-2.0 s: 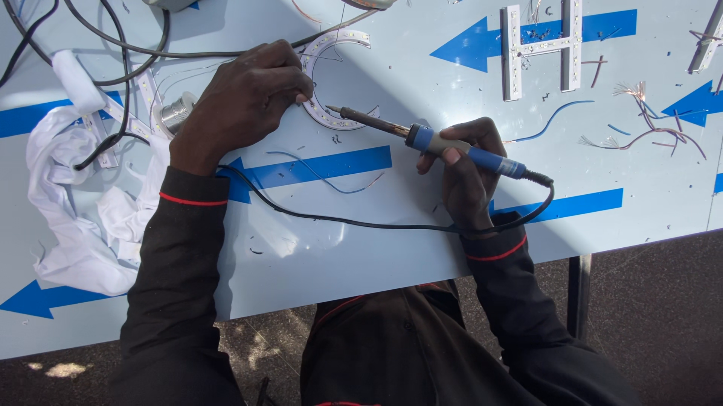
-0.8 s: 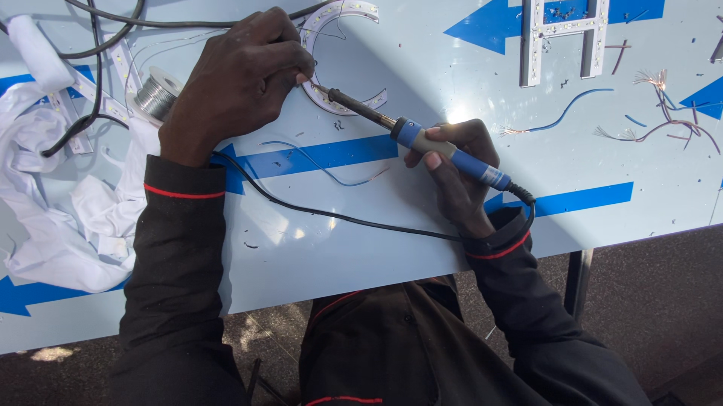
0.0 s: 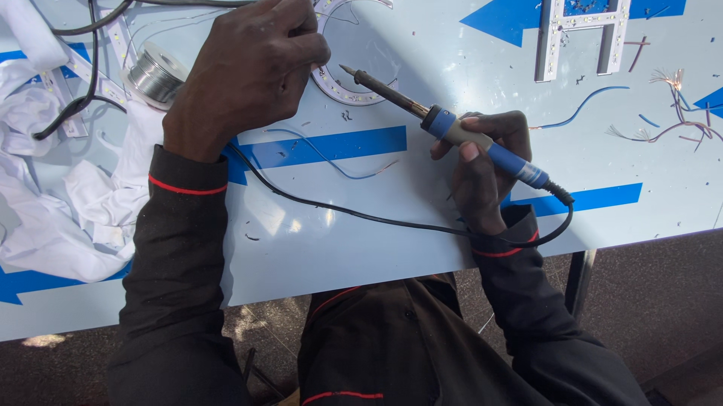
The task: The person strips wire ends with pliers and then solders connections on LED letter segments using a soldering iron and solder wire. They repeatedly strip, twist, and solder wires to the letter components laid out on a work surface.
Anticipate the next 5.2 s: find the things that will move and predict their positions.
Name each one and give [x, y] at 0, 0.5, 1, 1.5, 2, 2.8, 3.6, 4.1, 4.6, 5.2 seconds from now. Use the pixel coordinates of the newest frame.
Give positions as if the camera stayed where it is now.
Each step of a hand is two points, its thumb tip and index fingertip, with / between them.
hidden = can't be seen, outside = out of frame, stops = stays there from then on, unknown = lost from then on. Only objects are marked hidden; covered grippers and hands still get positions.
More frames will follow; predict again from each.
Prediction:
blue soldering iron: [447, 126] [489, 121] [457, 129] [450, 125] [534, 87] [517, 60] [475, 71] [467, 68] [467, 69] [474, 65]
thin blue wire: [329, 161] [329, 161] [355, 164] [397, 157] [449, 164] outside outside outside outside outside
thin brown wire: [310, 68] [276, 56] [248, 70] stops
black power cord: [348, 211] [356, 210] [357, 231] [358, 238] [310, 247] [360, 211] stops
left hand: [310, 50]/[316, 63] [243, 78]/[241, 70] [314, 142]/[313, 139] [379, 156]/[370, 132] [448, 166]/[440, 135] outside outside outside outside outside
right hand: [467, 145]/[472, 128] [511, 135]/[514, 119] [440, 183]/[436, 156] [422, 155]/[432, 164] [506, 152]/[519, 106] [543, 95]/[534, 60] [491, 96]/[495, 76] [479, 98]/[485, 73] [481, 95]/[486, 73] [487, 92]/[492, 70]

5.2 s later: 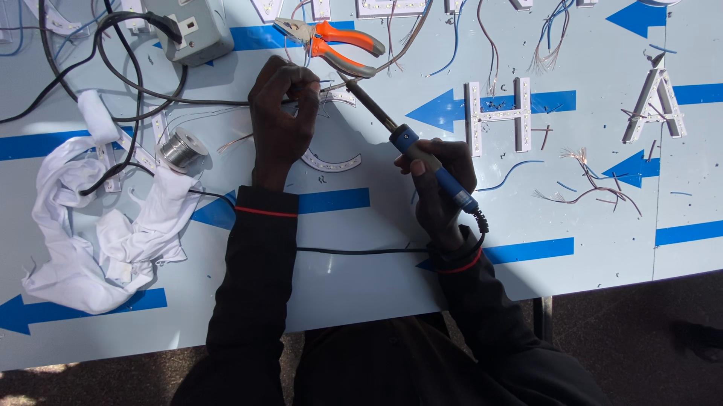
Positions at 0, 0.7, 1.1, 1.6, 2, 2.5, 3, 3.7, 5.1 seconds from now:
blue soldering iron: [409, 144] [381, 197] [381, 197] [381, 197] [381, 197] [381, 197] [381, 197] [380, 199] [368, 211]
orange-handled pliers: [324, 42] [324, 42] [325, 30] [364, 100] [362, 108] [361, 111] [428, 93] [457, 171] [457, 171]
thin blue wire: [307, 70] hidden hidden hidden hidden hidden hidden hidden [284, 103]
black power cord: [333, 251] [333, 251] [333, 251] [333, 251] [333, 251] [333, 251] [333, 251] [333, 251] [277, 242]
left hand: [313, 85]/[316, 87] [284, 70]/[288, 70] [276, 71]/[284, 74] [315, 91]/[320, 88] [342, 103]/[343, 97] [343, 111]/[344, 105] [335, 108]/[342, 103] [291, 117]/[297, 118] [301, 143]/[302, 144]
right hand: [419, 163]/[424, 148] [457, 157]/[444, 138] [342, 46]/[334, 13] [367, 126]/[356, 82] [349, 147]/[341, 94] [353, 148]/[350, 101] [405, 102]/[411, 84] [396, 225]/[360, 209] [380, 242]/[384, 221]

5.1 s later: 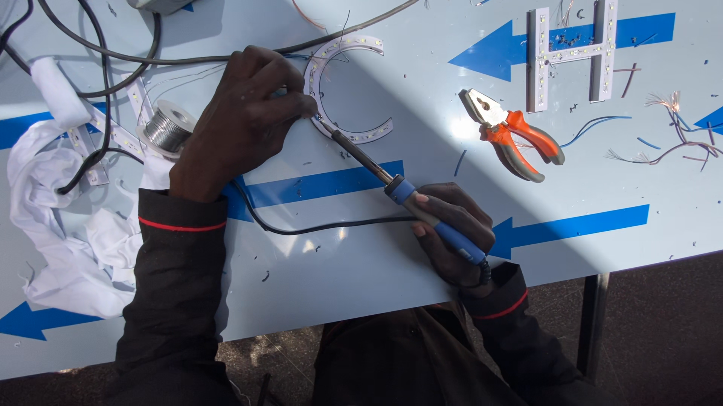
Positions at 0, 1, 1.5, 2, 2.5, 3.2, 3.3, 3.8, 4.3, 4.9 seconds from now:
blue soldering iron: [404, 194] [394, 187] [413, 182] [427, 190] [606, 242] [551, 209] [546, 210] [636, 229] [641, 180] [570, 129]
spool of solder wire: [168, 129] [168, 129] [168, 129] [168, 129] [168, 129] [168, 129] [168, 129] [177, 135] [185, 141] [243, 162]
white cloth: [73, 226] [73, 226] [73, 226] [73, 226] [73, 226] [73, 226] [73, 226] [73, 226] [73, 226] [94, 276]
thin blue wire: [291, 56] [303, 52] [291, 40] [297, 37] [279, 53] [257, 72] stops
black power cord: [294, 232] [293, 230] [292, 229] [303, 236] [337, 300] [320, 277] [325, 278] [338, 280] [309, 274] [318, 233]
left hand: [310, 107]/[312, 108] [305, 104]/[314, 107] [305, 105]/[314, 104] [304, 102]/[311, 107] [309, 102]/[310, 101] [288, 68]/[284, 62] [324, 39]/[317, 30] outside [141, 123]/[164, 111] [286, 171]/[299, 166]
right hand: [416, 225]/[419, 200] [407, 225]/[411, 202] [431, 220]/[432, 196] [432, 214]/[433, 189] [541, 230]/[559, 199] [503, 189]/[511, 165] [493, 192]/[504, 169] [550, 210]/[558, 195] [531, 168]/[548, 152] [494, 137]/[514, 130]

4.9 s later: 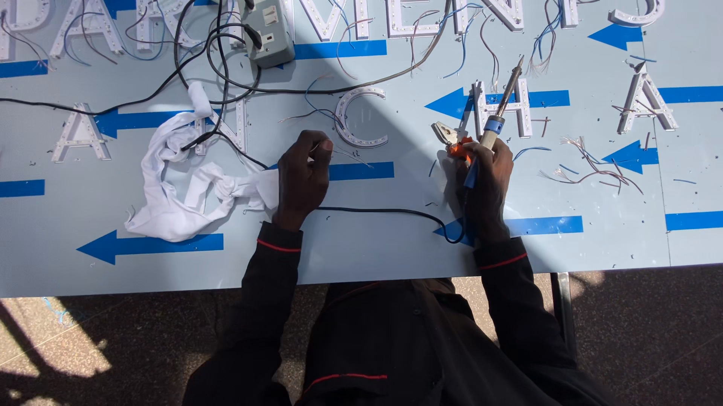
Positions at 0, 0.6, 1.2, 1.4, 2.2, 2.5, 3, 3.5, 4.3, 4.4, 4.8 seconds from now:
blue soldering iron: [491, 130] [391, 156] [378, 135] [378, 136] [283, 126] [283, 130] [290, 126] [255, 142] [332, 123] [306, 122] [234, 124]
spool of solder wire: [293, 152] [323, 170] [323, 170] [323, 170] [323, 170] [323, 170] [323, 170] [323, 170] [347, 157] [350, 156] [353, 160]
white cloth: [192, 192] [214, 195] [161, 216] [165, 211] [161, 203] [150, 198] stops
black power cord: [333, 209] [248, 150] [214, 137] [214, 137] [206, 139] [216, 158] [151, 109] [178, 132] stops
left hand: [322, 139]/[329, 144] [189, 127]/[185, 122] [290, 155]/[283, 131] [313, 186]/[308, 150] [216, 167]/[209, 171] [201, 176]/[201, 173] [155, 125]/[154, 110] [217, 154]/[225, 152] [132, 129]/[134, 131] [177, 143]/[180, 145] [185, 143]/[192, 140]
right hand: [461, 157]/[469, 145] [372, 195]/[368, 186] [352, 176]/[354, 161] [354, 173]/[355, 163] [265, 158]/[262, 151] [269, 162]/[261, 153] [271, 156]/[266, 150] [233, 178]/[231, 173] [311, 151]/[304, 147] [280, 150]/[279, 151] [226, 154]/[212, 150]

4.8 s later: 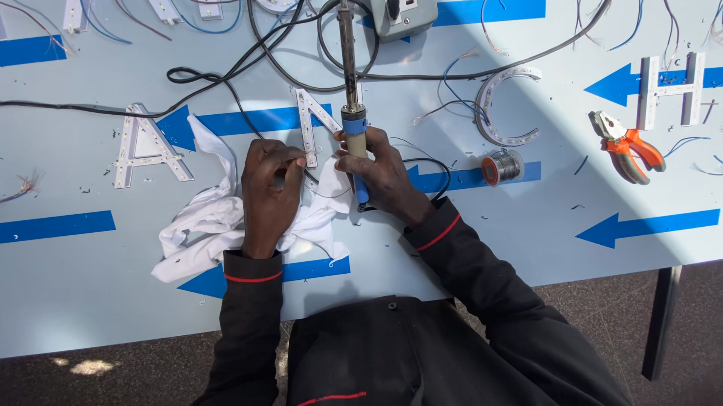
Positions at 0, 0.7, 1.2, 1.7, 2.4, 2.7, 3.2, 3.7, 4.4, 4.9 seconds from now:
blue soldering iron: [355, 125] [378, 147] [383, 114] [397, 148] [394, 149] [406, 129] [394, 149] stops
left hand: [298, 156]/[305, 151] [289, 137]/[296, 136] [275, 138]/[278, 134] [291, 143]/[290, 147] [284, 139]/[287, 135] [278, 136]/[278, 131] [280, 140]/[284, 136] [289, 142]/[292, 136] stops
right hand: [341, 162]/[336, 165] [386, 202]/[374, 163] [407, 133]/[396, 110] [416, 153]/[412, 144] [412, 155]/[407, 146] [434, 144]/[425, 124] [408, 157]/[411, 140] [403, 157]/[403, 145] stops

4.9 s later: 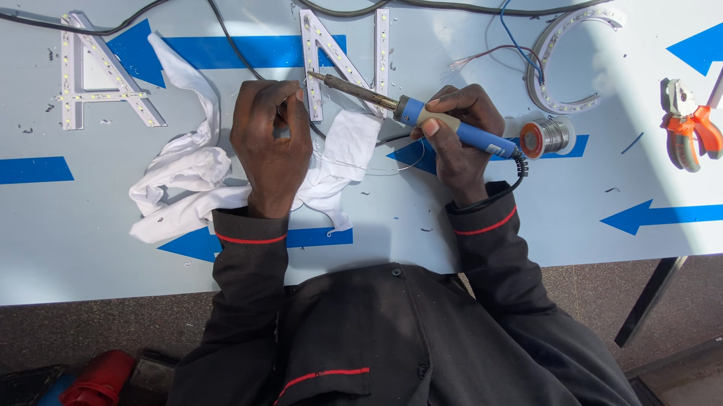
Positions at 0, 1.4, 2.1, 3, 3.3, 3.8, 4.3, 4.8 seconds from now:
blue soldering iron: [416, 114] [420, 112] [408, 128] [410, 126] [409, 125] [408, 124] [409, 123] [432, 117]
right hand: [433, 123]/[431, 106] [432, 120]/[437, 110] [418, 140]/[426, 128] [421, 137]/[429, 126] [421, 137]/[429, 126] [421, 136]/[428, 125] [421, 138]/[429, 125] [449, 130]/[454, 115]

